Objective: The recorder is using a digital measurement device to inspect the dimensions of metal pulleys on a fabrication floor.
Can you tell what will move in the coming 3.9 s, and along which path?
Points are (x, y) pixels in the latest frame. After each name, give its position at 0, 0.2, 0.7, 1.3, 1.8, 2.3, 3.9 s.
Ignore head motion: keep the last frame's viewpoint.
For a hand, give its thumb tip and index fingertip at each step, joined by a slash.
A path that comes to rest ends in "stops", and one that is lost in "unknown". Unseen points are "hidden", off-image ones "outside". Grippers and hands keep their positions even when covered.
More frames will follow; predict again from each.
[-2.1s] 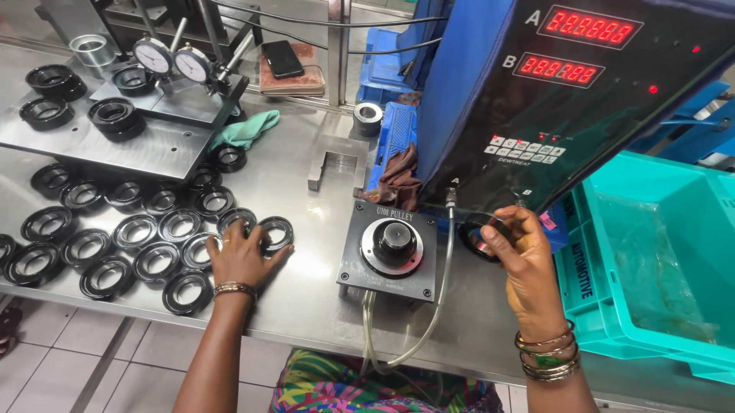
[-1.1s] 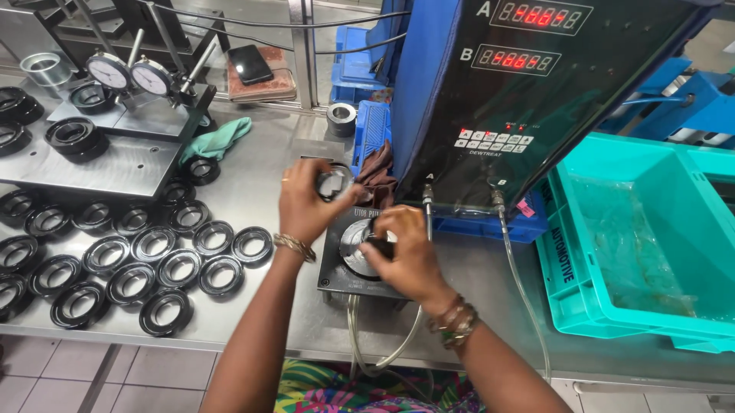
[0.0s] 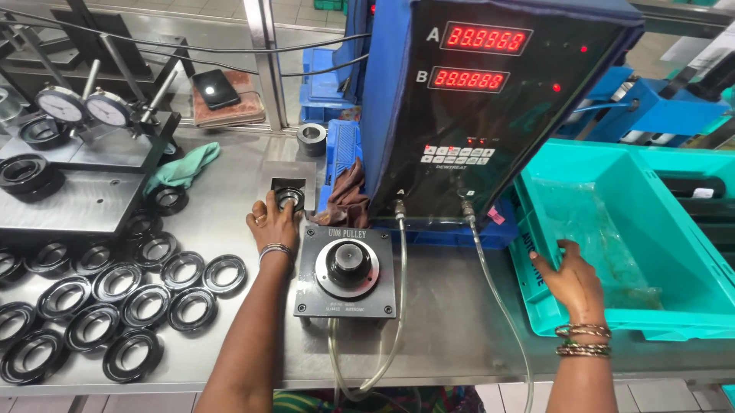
empty teal crate with plastic liner: (609, 241) (609, 241) (609, 241) (609, 241) (609, 241) (609, 241) (663, 278)
black ring pulley: (287, 201) (286, 223) (208, 241) stops
black ring pulley: (348, 264) (348, 264) (348, 264) (352, 263) (268, 221) (280, 214) hidden
left hand: (301, 215)/(294, 204) (301, 229)/(284, 222) (316, 258)/(290, 235) (366, 287)/(350, 246) (291, 226)/(262, 220) (294, 232)/(286, 221) (219, 265)/(215, 252)
right hand: (534, 255)/(563, 244) (530, 257)/(562, 245) (530, 260)/(563, 246) (528, 262)/(563, 246) (527, 262)/(562, 247) (524, 262)/(559, 246) (724, 380)/outside

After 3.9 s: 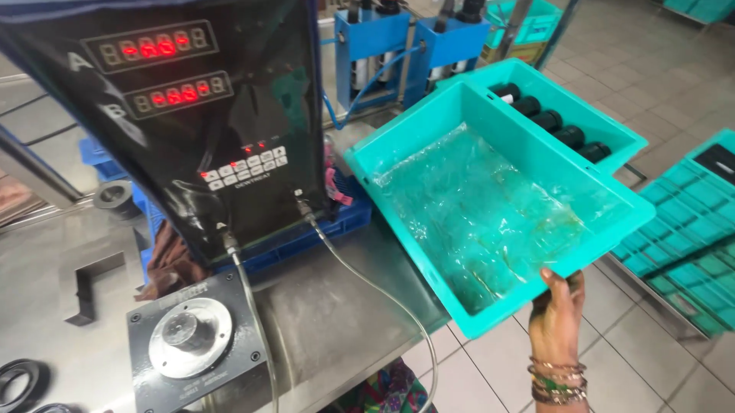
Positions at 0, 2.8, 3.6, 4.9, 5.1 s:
teal crate of stacked pulleys: (557, 118) hidden (533, 151) (498, 184) (506, 186)

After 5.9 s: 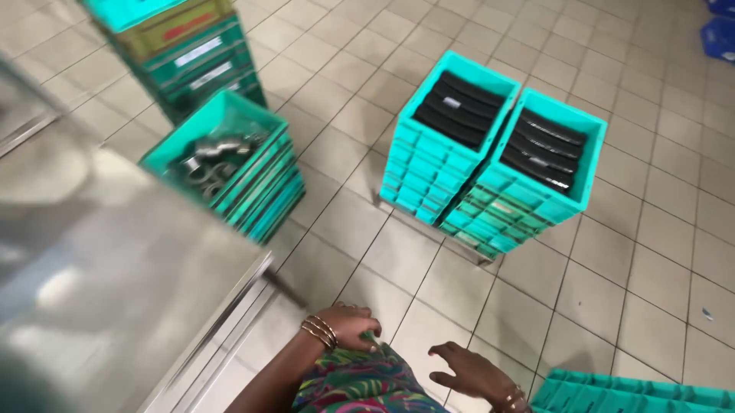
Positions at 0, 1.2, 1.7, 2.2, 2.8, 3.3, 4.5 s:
teal crate of stacked pulleys: (459, 109) (423, 145) (449, 169) (422, 214) (357, 228) (244, 268) outside
left hand: (370, 348)/(374, 332) (392, 220)/(389, 230) (417, 243)/(409, 253) (413, 320)/(399, 311) (392, 384)/(373, 375) outside outside
right hand: (433, 378)/(432, 355) (473, 179)/(470, 174) (463, 146)/(461, 148) (448, 171)/(437, 173) (301, 133)/(283, 130) (151, 182)/(159, 194) outside

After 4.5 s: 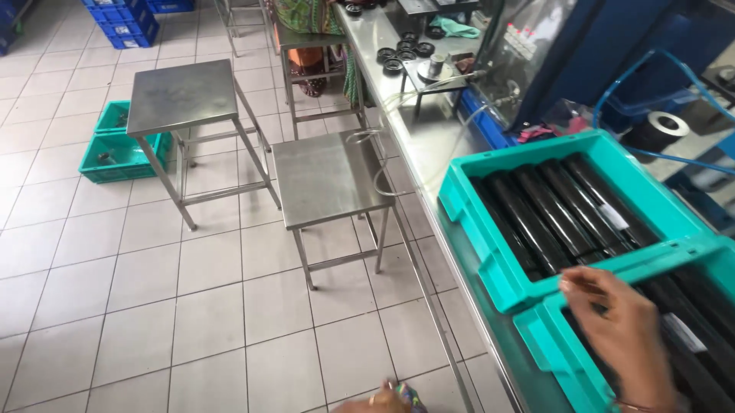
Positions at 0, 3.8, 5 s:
right hand: (565, 285)/(569, 272) (515, 178)/(537, 187) unknown

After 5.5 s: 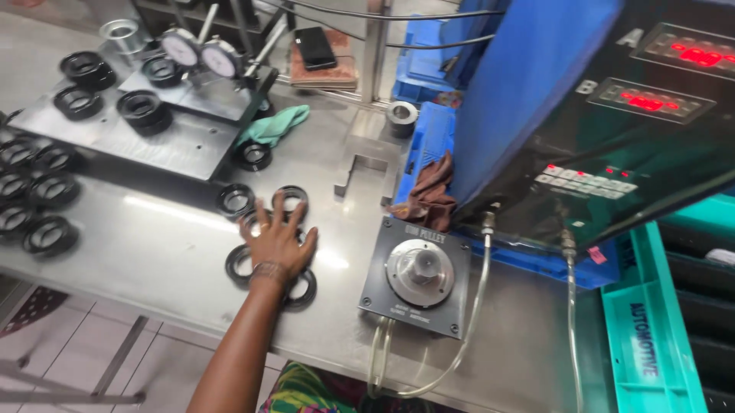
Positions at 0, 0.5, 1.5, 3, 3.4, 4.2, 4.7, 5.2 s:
black ring pulley: (289, 202) (268, 212) (188, 233) stops
black ring pulley: (254, 225) (228, 231) (138, 254) stops
black ring pulley: (276, 248) (266, 250) (189, 269) stops
black ring pulley: (242, 264) (217, 272) (140, 292) stops
black ring pulley: (296, 287) (283, 293) (212, 302) stops
black ring pulley: hidden hidden (401, 303) (351, 219) (358, 203) (230, 231) stops
black ring pulley: hidden hidden hidden (417, 259) (418, 265) (426, 271) (438, 272) (360, 209)
black ring pulley: hidden hidden (434, 219) (428, 232) (450, 260) (513, 277) (493, 268) (413, 263)
left hand: (316, 231)/(299, 202) (284, 244)/(261, 215) (381, 247)/(375, 230) (373, 223)/(350, 208) (367, 219)/(364, 206) (443, 293)/(429, 241) (451, 289)/(438, 242) (373, 216)/(354, 213)

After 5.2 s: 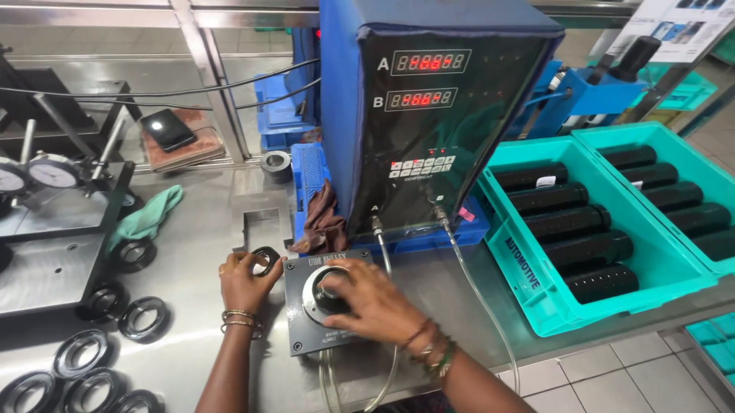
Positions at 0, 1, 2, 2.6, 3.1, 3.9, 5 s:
black ring pulley: (264, 262) (184, 308) (176, 313) (169, 314) (128, 350) stops
black ring pulley: (333, 289) (336, 296) (268, 264) (224, 295) (162, 313) stops
black ring pulley: hidden hidden (328, 300) (335, 290) (334, 290) (269, 257) (212, 313)
black ring pulley: hidden hidden hidden (419, 274) (405, 270) (326, 292) (335, 272)
black ring pulley: hidden hidden (328, 271) (432, 261) (417, 260) (343, 287) (404, 267)
left hand: (283, 263)/(264, 267) (265, 303)/(241, 288) (290, 272)/(273, 263) (252, 302)/(225, 294) (355, 313)/(325, 267) (290, 268)/(274, 258) (359, 287)/(331, 256)
right hand: (329, 313)/(331, 279) (607, 259)/(625, 248) (322, 314)/(310, 299) (419, 268)/(424, 253) (409, 264)/(412, 252) (333, 301)/(329, 280) (387, 267)/(392, 258)

